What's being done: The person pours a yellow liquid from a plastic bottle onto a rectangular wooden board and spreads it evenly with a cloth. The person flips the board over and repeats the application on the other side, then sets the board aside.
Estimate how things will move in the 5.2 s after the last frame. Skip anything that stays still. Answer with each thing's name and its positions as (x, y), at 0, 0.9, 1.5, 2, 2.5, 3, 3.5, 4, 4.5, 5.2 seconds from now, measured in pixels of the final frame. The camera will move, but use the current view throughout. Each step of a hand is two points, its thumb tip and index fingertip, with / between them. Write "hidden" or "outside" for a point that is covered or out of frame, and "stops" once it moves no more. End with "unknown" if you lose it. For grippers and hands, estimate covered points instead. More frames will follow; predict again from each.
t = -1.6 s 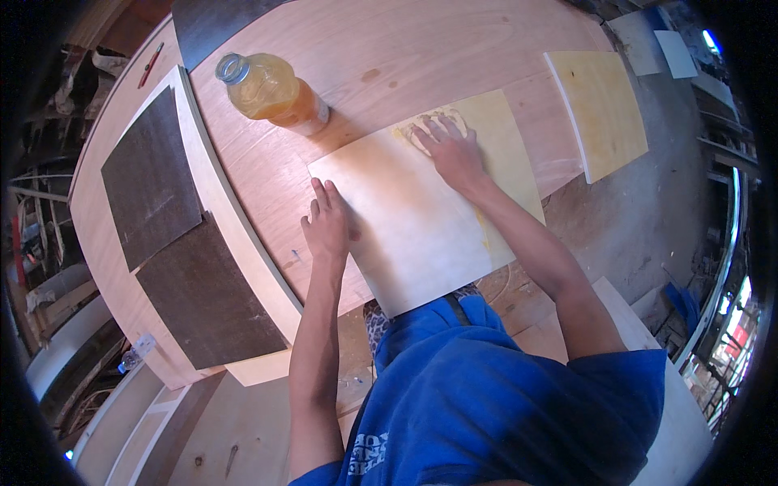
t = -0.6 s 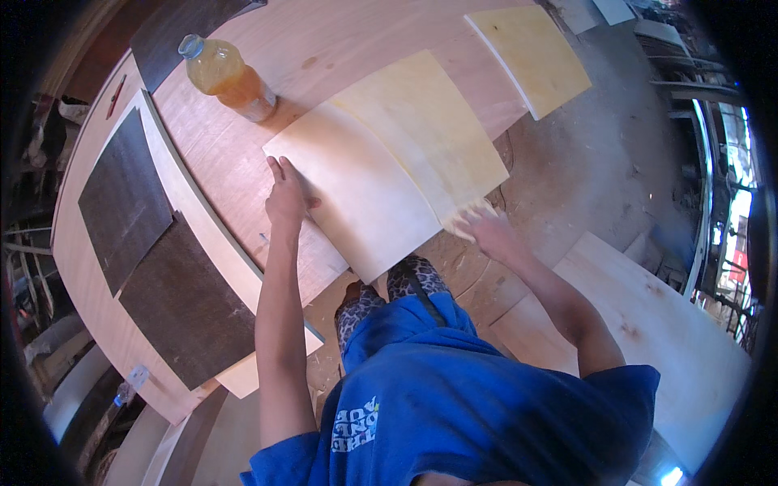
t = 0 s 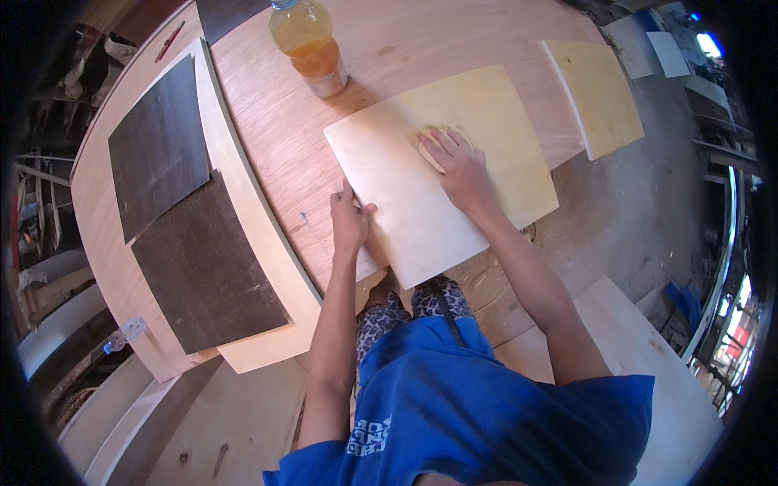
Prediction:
flat glue-stained spreader card: (440, 147) (419, 131) (440, 141) (494, 253) (391, 136) (390, 142) (387, 131) (392, 143) (385, 126) (466, 244)
right hand: (446, 165)/(426, 137) (421, 146)/(402, 129) (442, 153)/(424, 140) (500, 270)/(482, 250) (392, 153)/(373, 133) (397, 158)/(375, 137) (387, 145)/(373, 131) (393, 156)/(375, 141) (388, 142)/(371, 127) (473, 260)/(451, 242)

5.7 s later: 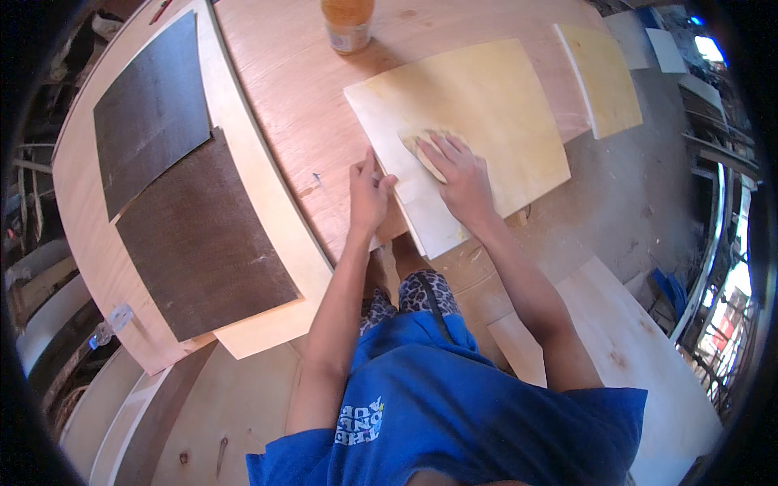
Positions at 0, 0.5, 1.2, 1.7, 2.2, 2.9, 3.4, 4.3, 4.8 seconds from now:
flat glue-stained spreader card: (432, 151) (387, 96) (392, 98) (464, 226) (446, 168) (379, 105) (387, 142) (415, 183) (386, 195)
left hand: (392, 177)/(369, 150) (396, 183)/(373, 153) (394, 184)/(374, 155) (390, 176)/(372, 149) (391, 179)/(375, 154) (401, 184)/(384, 159) (400, 185)/(384, 158) (400, 268)/(398, 265) (333, 337)/(334, 341)
right hand: (446, 175)/(424, 142) (387, 113)/(368, 94) (395, 111)/(376, 97) (467, 241)/(448, 222) (455, 175)/(452, 160) (391, 117)/(390, 108) (391, 149)/(385, 138) (427, 194)/(416, 173) (394, 204)/(387, 187)

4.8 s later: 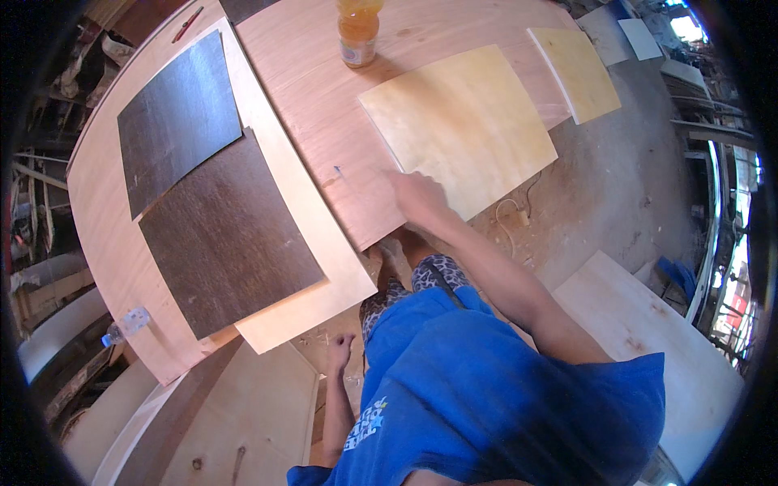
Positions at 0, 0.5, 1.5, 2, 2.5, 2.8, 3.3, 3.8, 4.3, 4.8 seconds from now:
flat glue-stained spreader card: (400, 181) (444, 181) (437, 209) (455, 216) (440, 250) (506, 211) (466, 110) (435, 94) (452, 122) (504, 210)
left hand: (351, 335)/(352, 340) (348, 377)/(353, 379) (368, 362)/(371, 362) (375, 372)/(376, 373) (378, 368)/(380, 369) (372, 315)/(373, 315) (447, 240)/(433, 232) (442, 240)/(439, 235) (443, 237)/(439, 229) (440, 226)/(438, 222)
right hand: (408, 187)/(400, 175) (452, 188)/(447, 172) (436, 217)/(430, 208) (467, 218)/(452, 209) (457, 250)/(447, 245) (512, 220)/(504, 204) (470, 121)/(455, 101) (441, 99)/(425, 91) (460, 126)/(445, 127) (522, 214)/(503, 206)

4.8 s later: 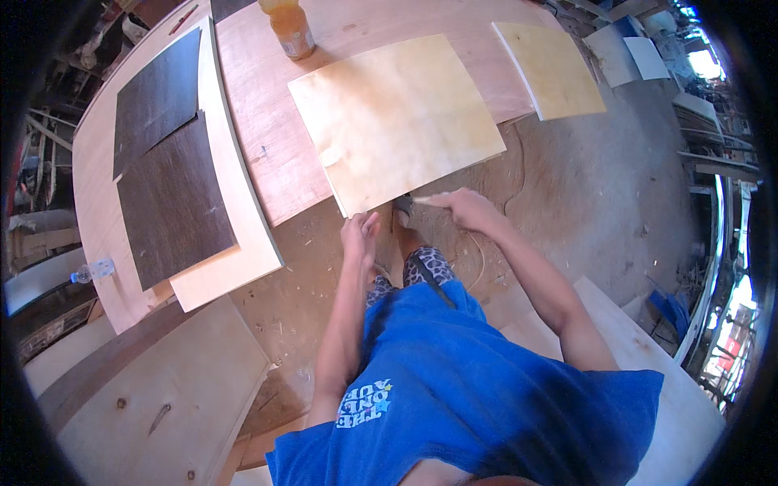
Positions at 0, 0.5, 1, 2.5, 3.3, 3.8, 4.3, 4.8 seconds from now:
flat glue-stained spreader card: (433, 200) (436, 93) (404, 63) (482, 135) (431, 59) (434, 54) (437, 67) (468, 160)
left hand: (362, 213)/(364, 210) (387, 212)/(390, 212) (388, 217)/(390, 217) (395, 199)/(400, 200) (402, 207)/(405, 208) (401, 208)/(404, 209) (401, 208)/(405, 208) (406, 200)/(408, 199)
right hand: (453, 207)/(432, 197) (446, 102)/(432, 91) (404, 73)/(391, 61) (486, 143)/(478, 134) (433, 69)/(420, 57) (432, 61)/(423, 53) (436, 70)/(427, 72) (475, 166)/(463, 165)

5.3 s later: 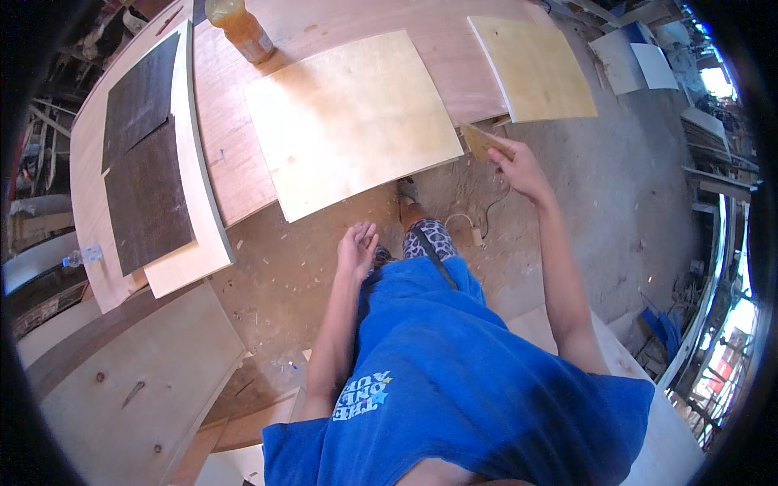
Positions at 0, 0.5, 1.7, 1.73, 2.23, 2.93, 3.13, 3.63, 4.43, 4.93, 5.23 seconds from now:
flat glue-stained spreader card: (484, 143) (441, 140) (480, 135) (484, 124) (481, 85) (467, 34) (449, 31) (307, 22) outside outside outside
left hand: (357, 225)/(362, 220) (388, 201)/(389, 199) (400, 230)/(395, 228) (399, 232)/(394, 230) (391, 208)/(382, 206) (330, 186)/(327, 182) (295, 179)/(295, 176) (238, 24)/(197, 23) (260, 22)/(219, 17) stops
right hand: (487, 152)/(479, 136) (456, 146)/(434, 144) (501, 139)/(490, 137) (500, 132)/(489, 129) (495, 77)/(474, 74) (480, 28)/(465, 29) (458, 25)/(450, 29) (304, 18)/(304, 22) outside outside outside

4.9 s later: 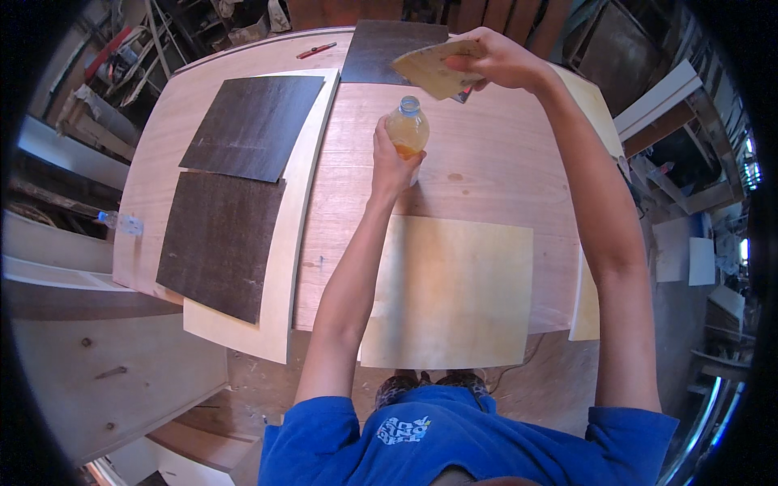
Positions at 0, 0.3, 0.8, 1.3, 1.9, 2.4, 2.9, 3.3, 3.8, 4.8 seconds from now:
light rectangular plywood board: (450, 293) (450, 293) (450, 293) (450, 293) (450, 293) (450, 293) (447, 289) (467, 287) (524, 206) (540, 174)
flat glue-stained spreader card: (438, 68) (454, 73) (427, 73) (430, 88) (405, 56) (406, 103) stops
left hand: (423, 151)/(387, 116) (424, 152)/(388, 113) (425, 152)/(392, 116) (425, 152)/(390, 114) (419, 152)/(381, 115) (362, 283)/(342, 274) (364, 299)/(365, 311) (393, 294)/(382, 296) (459, 204)/(442, 213) (502, 118)/(480, 117)
right hand: (445, 69)/(440, 66) (462, 70)/(453, 64) (431, 68)/(429, 61) (444, 85)/(437, 76) (425, 81)/(400, 53) (410, 166)/(425, 106) (519, 307)/(518, 308) (537, 308)/(526, 315) (582, 227)/(570, 241) (565, 231)/(561, 231)

